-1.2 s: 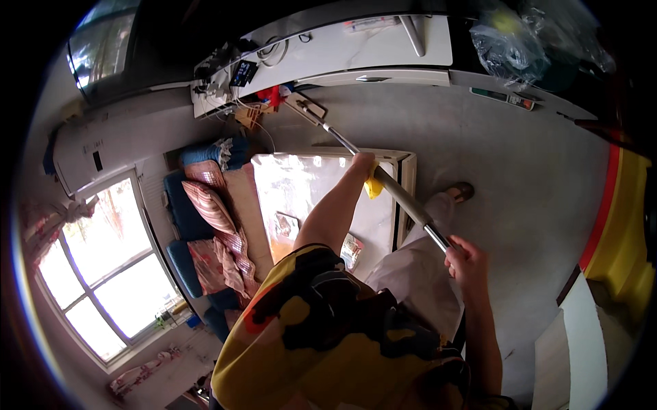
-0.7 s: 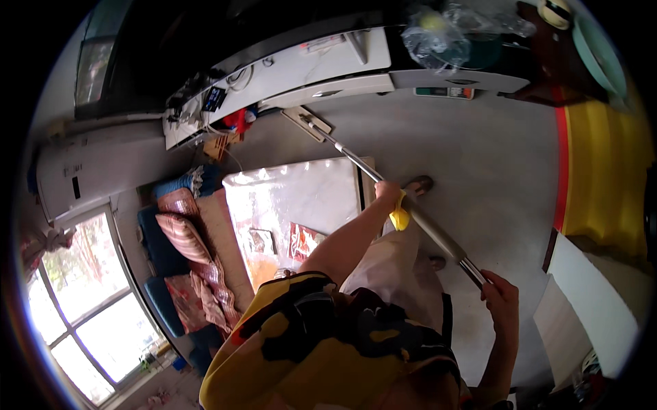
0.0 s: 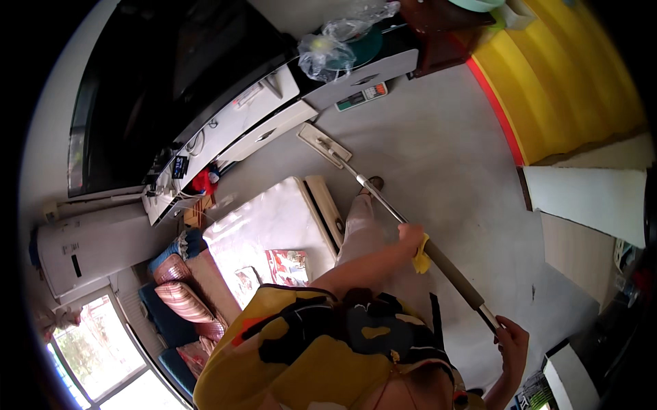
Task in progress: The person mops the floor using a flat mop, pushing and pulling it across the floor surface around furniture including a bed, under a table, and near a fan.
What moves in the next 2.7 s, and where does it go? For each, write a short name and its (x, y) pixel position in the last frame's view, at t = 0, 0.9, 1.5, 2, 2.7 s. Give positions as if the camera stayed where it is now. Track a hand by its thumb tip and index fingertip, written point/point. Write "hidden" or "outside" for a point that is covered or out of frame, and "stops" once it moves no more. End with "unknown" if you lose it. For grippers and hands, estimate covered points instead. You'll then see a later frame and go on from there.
flat mop with metal handle: (391, 210) (430, 217) (416, 210) (404, 209) (433, 196)
yellow cloth: (422, 258) (431, 282) (404, 274) (386, 267) (407, 212)
left hand: (420, 223)/(408, 227) (449, 251)/(439, 250) (428, 248)/(421, 249) (409, 242)/(405, 243) (428, 184)/(426, 193)
right hand: (500, 330)/(498, 318) (472, 400)/(476, 390) outside (405, 404)/(407, 394) (431, 357)/(454, 337)

